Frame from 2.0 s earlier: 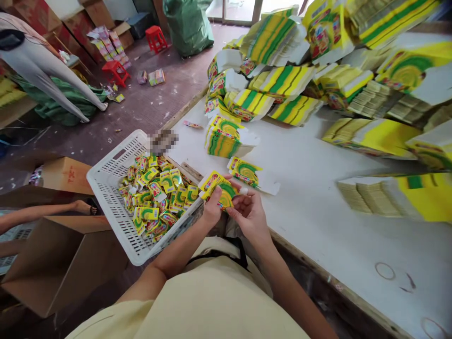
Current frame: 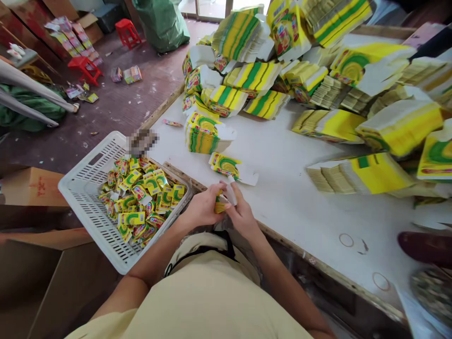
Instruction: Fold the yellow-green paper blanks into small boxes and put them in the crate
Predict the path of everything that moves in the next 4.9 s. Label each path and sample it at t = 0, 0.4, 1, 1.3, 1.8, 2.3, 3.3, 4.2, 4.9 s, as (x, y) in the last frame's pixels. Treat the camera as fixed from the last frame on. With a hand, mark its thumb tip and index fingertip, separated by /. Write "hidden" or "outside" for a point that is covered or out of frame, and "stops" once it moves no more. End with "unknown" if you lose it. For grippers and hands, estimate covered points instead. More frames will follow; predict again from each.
yellow-green paper box: (223, 199) (215, 191) (218, 191) (176, 185) (134, 201) stops
yellow-green paper box: (230, 168) (230, 168) (230, 168) (230, 167) (220, 172) (207, 183) (220, 204) (224, 204) (213, 193)
left hand: (222, 212)/(228, 191) (211, 190)/(203, 180) (214, 187)/(208, 180) (171, 180)/(167, 177) (206, 194)/(202, 183) unknown
right hand: (222, 201)/(222, 181) (229, 195)/(227, 178) (228, 198)/(227, 185) (229, 181)/(237, 166) (225, 188)/(234, 174) (208, 199)/(214, 192) (231, 194)/(220, 189) (224, 200)/(220, 192) (225, 197)/(219, 188)

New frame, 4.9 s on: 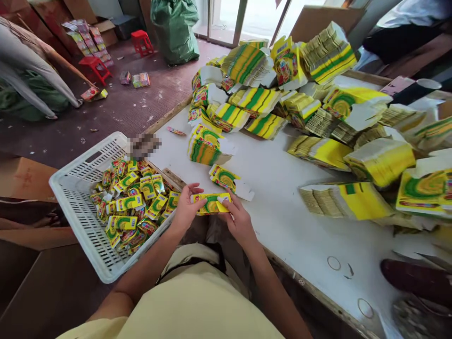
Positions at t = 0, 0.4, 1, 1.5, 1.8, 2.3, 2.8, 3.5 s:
yellow-green paper box: (211, 203) (214, 203) (179, 193) hidden hidden hidden hidden hidden
yellow-green paper box: (228, 181) (228, 181) (228, 181) (225, 179) (206, 197) (216, 204) (222, 211) (223, 200)
dark red mug with white interior: (418, 280) (418, 280) (418, 280) (418, 280) (418, 280) (418, 280) (418, 280) outside
left hand: (207, 198)/(198, 185) (210, 199)/(202, 184) (174, 188)/(171, 179) (201, 201)/(198, 190) (208, 190)/(215, 190) (218, 200)/(213, 198) (219, 224)/(220, 200) (228, 208)/(219, 194)
right hand: (222, 209)/(217, 200) (225, 210)/(220, 205) (221, 196)/(228, 181) (228, 192)/(238, 182) (211, 218)/(221, 201) (221, 210)/(224, 212) (230, 215)/(224, 213) (420, 273)/(451, 295)

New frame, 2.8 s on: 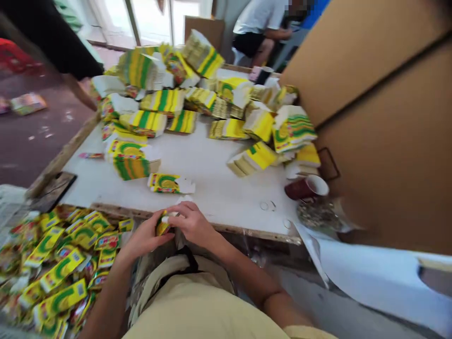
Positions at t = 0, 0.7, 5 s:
yellow-green paper box: (165, 223) (168, 211) (167, 213)
dark red mug with white interior: (307, 188) (314, 184) (416, 194)
left hand: (173, 234)/(169, 210) (175, 215)/(165, 205) (172, 216)/(162, 207)
right hand: (176, 221)/(170, 223) (300, 191)/(315, 194) (326, 213)/(307, 218)

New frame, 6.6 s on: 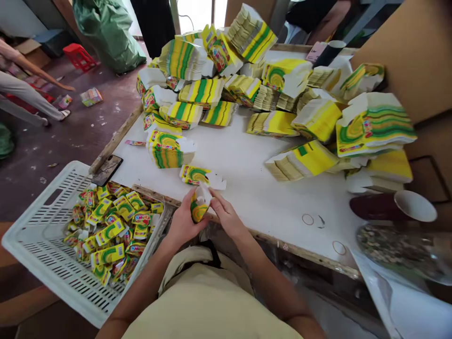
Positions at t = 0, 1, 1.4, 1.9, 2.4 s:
yellow-green paper box: (200, 204) (199, 215) (198, 207) (192, 203) (189, 205)
left hand: (206, 216)/(195, 188) (204, 226)/(202, 203) (200, 217)/(189, 198) (189, 206)/(174, 194) (183, 202)/(179, 199)

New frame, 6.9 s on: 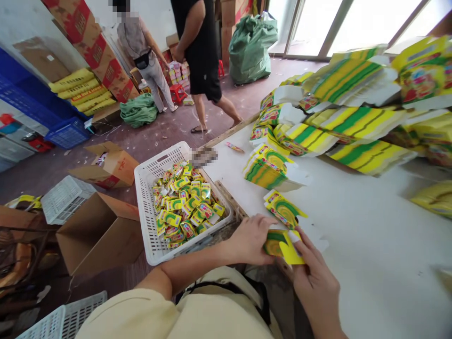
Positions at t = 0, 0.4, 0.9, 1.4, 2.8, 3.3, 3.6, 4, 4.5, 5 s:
yellow-green paper box: (284, 245) (282, 253) (281, 251) (219, 200) hidden hidden hidden hidden hidden hidden
yellow-green paper box: (287, 211) (287, 211) (287, 211) (287, 211) (258, 226) (284, 229) (280, 240) (286, 261) (276, 248) (276, 245)
left hand: (279, 261)/(278, 226) (276, 265)/(279, 240) (275, 265)/(278, 239) (222, 217)/(219, 196) (262, 213)/(266, 216) (268, 219)/(272, 210) (280, 267)/(281, 213) (285, 279)/(300, 243) (278, 272)/(280, 232) (270, 260)/(271, 234)
right hand: (288, 256)/(284, 237) (288, 267)/(280, 255) (288, 267)/(282, 254) (293, 236)/(304, 226) (259, 255)/(267, 240) (296, 247)/(298, 247) (293, 253)/(285, 251) (290, 246)/(285, 229) (277, 257)/(270, 240) (287, 260)/(279, 249)

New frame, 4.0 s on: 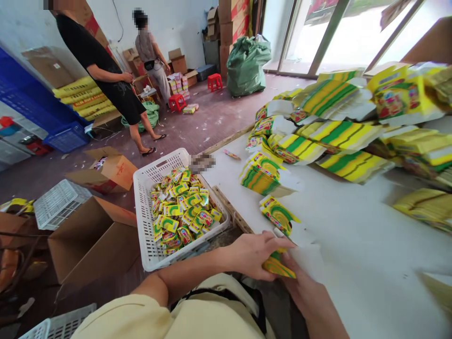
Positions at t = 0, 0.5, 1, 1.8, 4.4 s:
yellow-green paper box: (280, 263) (271, 250) (271, 247) (254, 233) hidden
left hand: (279, 281)/(292, 245) (272, 274)/(275, 235) (265, 263)/(266, 238) (245, 243)/(247, 223) unknown
right hand: (284, 248)/(279, 232) (272, 259)/(265, 242) (281, 262)/(273, 251) (275, 248)/(286, 232) (286, 230)/(292, 220)

